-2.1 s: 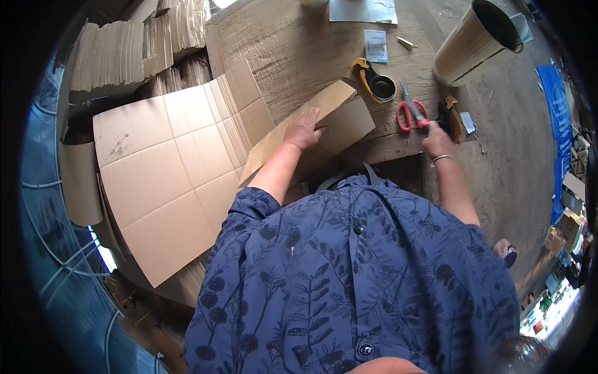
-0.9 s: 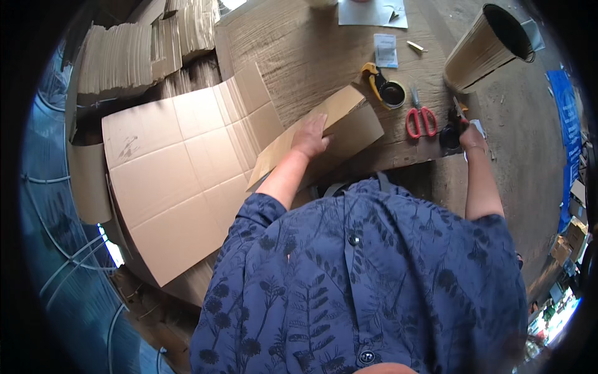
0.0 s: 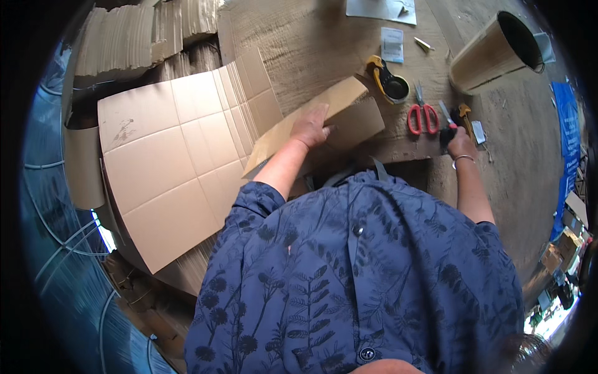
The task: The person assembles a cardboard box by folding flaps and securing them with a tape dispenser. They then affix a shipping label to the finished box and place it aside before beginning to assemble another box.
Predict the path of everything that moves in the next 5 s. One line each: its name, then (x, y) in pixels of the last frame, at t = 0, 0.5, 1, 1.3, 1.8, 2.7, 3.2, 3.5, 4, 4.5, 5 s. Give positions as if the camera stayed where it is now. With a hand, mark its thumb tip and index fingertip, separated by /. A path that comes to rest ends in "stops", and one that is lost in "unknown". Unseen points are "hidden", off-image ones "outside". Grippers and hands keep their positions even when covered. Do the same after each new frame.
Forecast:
triangular cardboard box: (318, 129) (321, 125) (295, 132) (286, 131) (291, 157) (296, 139) (297, 152) (306, 151) (295, 146) (304, 114) (280, 131)
red and black utility knife: (448, 117) (422, 92) (430, 93) stops
left hand: (334, 129)/(325, 105) (360, 113)/(362, 96) (267, 155)/(266, 151) (254, 180)/(244, 178) (259, 207)/(245, 167) (256, 70)/(292, 71) (271, 82)/(290, 84) (311, 84)/(286, 43) (266, 204)/(274, 177) (265, 126)/(256, 114) (238, 96)/(236, 81)
right hand: (450, 134)/(455, 132) (413, 101)/(422, 89) (324, 123)/(318, 112) (318, 114)/(316, 80) (305, 115)/(294, 84) (308, 127)/(295, 100) (303, 137)/(291, 112) (308, 102)/(309, 67) (270, 96)/(266, 79) (289, 50)/(288, 41) (302, 100)/(315, 86)

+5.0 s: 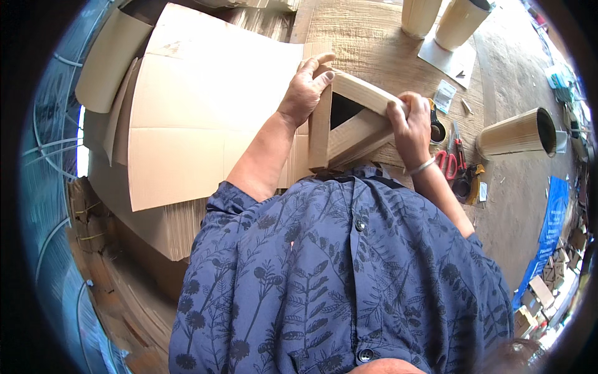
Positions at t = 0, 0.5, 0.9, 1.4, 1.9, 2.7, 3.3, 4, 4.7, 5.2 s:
triangular cardboard box: (353, 122) (358, 130) (352, 135) (368, 124) (363, 131) (343, 98) (321, 96) (356, 125) (352, 124) (351, 113)
yellow tape dispenser: (436, 126) (436, 126) (436, 126) (429, 120) (441, 86) (414, 96) (429, 108) (407, 104) (410, 108) (415, 110)
left hand: (332, 73)/(332, 60) (383, 87)/(387, 83) (369, 88)/(369, 87) (377, 85)/(377, 73) (381, 92)/(379, 84) (353, 102)/(349, 116) (311, 92)/(310, 105) (341, 118)/(332, 135) (339, 105)/(355, 89) (371, 91)/(373, 91)
right hand: (391, 105)/(401, 99) (375, 127)/(394, 93) (374, 121)/(378, 99) (418, 126)/(430, 115) (463, 102)/(443, 79) (421, 124)/(423, 73) (436, 141)/(423, 77) (425, 127)/(399, 74) (424, 128)/(408, 75) (436, 131)/(419, 88)

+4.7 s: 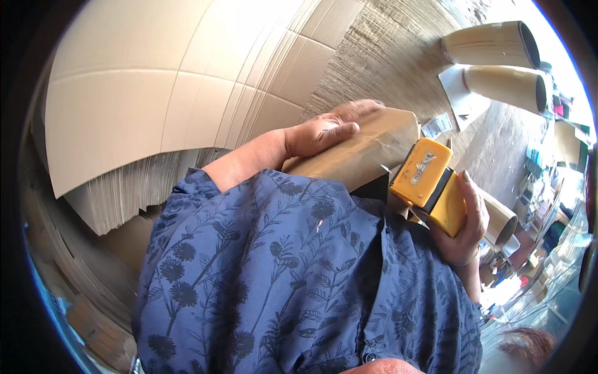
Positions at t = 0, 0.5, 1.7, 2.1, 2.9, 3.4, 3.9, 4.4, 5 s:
triangular cardboard box: (360, 154) (377, 169) (388, 176) (383, 185) (368, 178) (368, 178) (345, 152) (381, 181) (374, 175)
yellow tape dispenser: (430, 187) (421, 192) (401, 176) (414, 150) (451, 152) (437, 160) (412, 154) (416, 157) (396, 164)
left hand: (361, 132)/(379, 105) (409, 151)/(408, 146) (400, 184)/(396, 165) (404, 181)/(397, 161) (466, 133)/(455, 135) (355, 74)/(344, 77) (366, 91)/(355, 68) (414, 140)/(404, 117) (399, 157)/(391, 146)
right hand: (429, 214)/(456, 174) (435, 217)/(453, 187) (410, 183)/(406, 161) (419, 158)/(408, 132) (453, 176)/(481, 170) (440, 190)/(458, 163) (414, 175)/(428, 147) (409, 173)/(425, 142) (395, 177)/(398, 148)

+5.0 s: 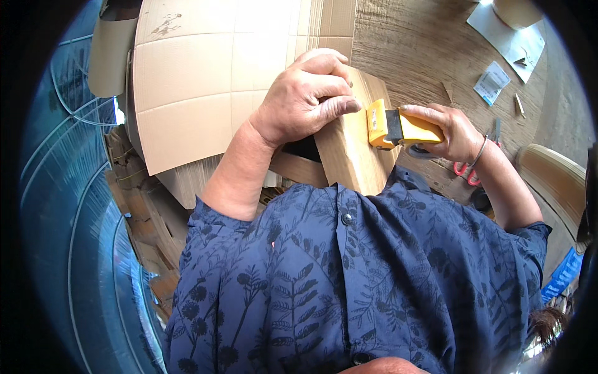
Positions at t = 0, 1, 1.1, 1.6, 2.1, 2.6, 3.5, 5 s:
triangular cardboard box: (341, 138) (330, 108) (329, 105) (328, 89) (328, 89) (328, 89) (342, 72) (378, 89)
yellow tape dispenser: (404, 128) (433, 70) (459, 73) (397, 178) (370, 191) (366, 156) (384, 154) (432, 144)
left hand: (357, 110)/(349, 102) (318, 50)/(309, 58) (311, 42)/(304, 49) (324, 147)/(361, 152) (248, 99)/(257, 103) (301, 78)/(306, 79) (343, 139)/(348, 82) (367, 106)/(400, 105)
right hand: (418, 148)/(403, 110) (425, 89)/(438, 53) (454, 95)/(472, 58) (421, 199)/(416, 189) (376, 218)/(382, 196) (379, 190)/(371, 157) (391, 181)/(395, 150) (436, 160)/(440, 139)

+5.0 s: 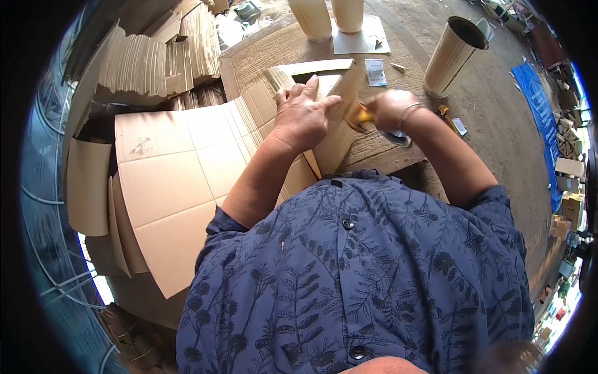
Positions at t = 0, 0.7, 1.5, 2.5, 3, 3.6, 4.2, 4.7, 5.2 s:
triangular cardboard box: (322, 108) (314, 121) (299, 135) (312, 112) (317, 110) (325, 101) (317, 106) (317, 131) (328, 136)
yellow tape dispenser: (376, 120) (387, 112) (367, 142) (370, 113) (363, 115) (352, 118) (368, 125) (392, 109) (356, 70)
left hand: (325, 113)/(340, 101) (334, 149)/(335, 135) (255, 170)/(257, 172) (299, 130)/(281, 122) (328, 126)/(322, 110) (316, 104)/(319, 91) (329, 121)/(336, 113) (296, 119)/(296, 107) (311, 111)/(298, 114)
right hand: (386, 123)/(377, 114) (390, 127)/(404, 98) (388, 149)/(368, 123) (387, 124)/(370, 98) (380, 131)/(367, 98) (364, 136)/(362, 106) (378, 132)/(366, 116) (389, 116)/(395, 98) (361, 79)/(366, 60)

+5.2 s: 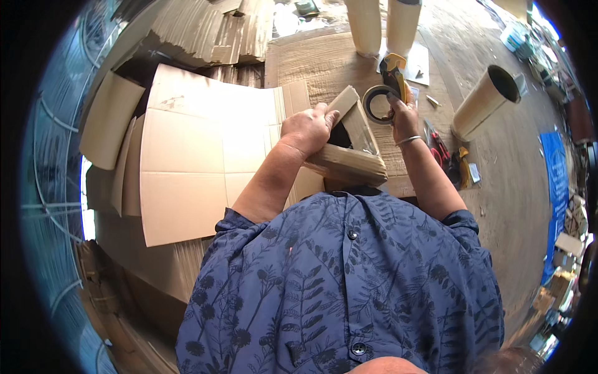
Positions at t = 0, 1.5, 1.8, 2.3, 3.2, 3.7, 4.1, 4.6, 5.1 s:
triangular cardboard box: (346, 140) (339, 155) (340, 147) (352, 149) (346, 150) (340, 137) stops
yellow tape dispenser: (388, 89) (391, 128) (387, 126) (384, 129) (391, 141) (412, 109) (412, 124) (383, 113) (380, 119)
left hand: (336, 113)/(325, 113) (333, 125)/(331, 118) (348, 98)/(352, 99) (351, 104)/(350, 105) (352, 101)/(354, 96) (369, 81)/(373, 85) (334, 85)/(337, 89) (316, 94)/(313, 97) (343, 114)/(341, 118)
right hand: (390, 97)/(400, 82) (407, 144)/(398, 108) (398, 142)/(392, 106) (399, 144)/(384, 112) (401, 142)/(382, 141) (424, 126)/(422, 95) (426, 143)/(419, 111) (397, 131)/(392, 96) (390, 138)/(388, 103)

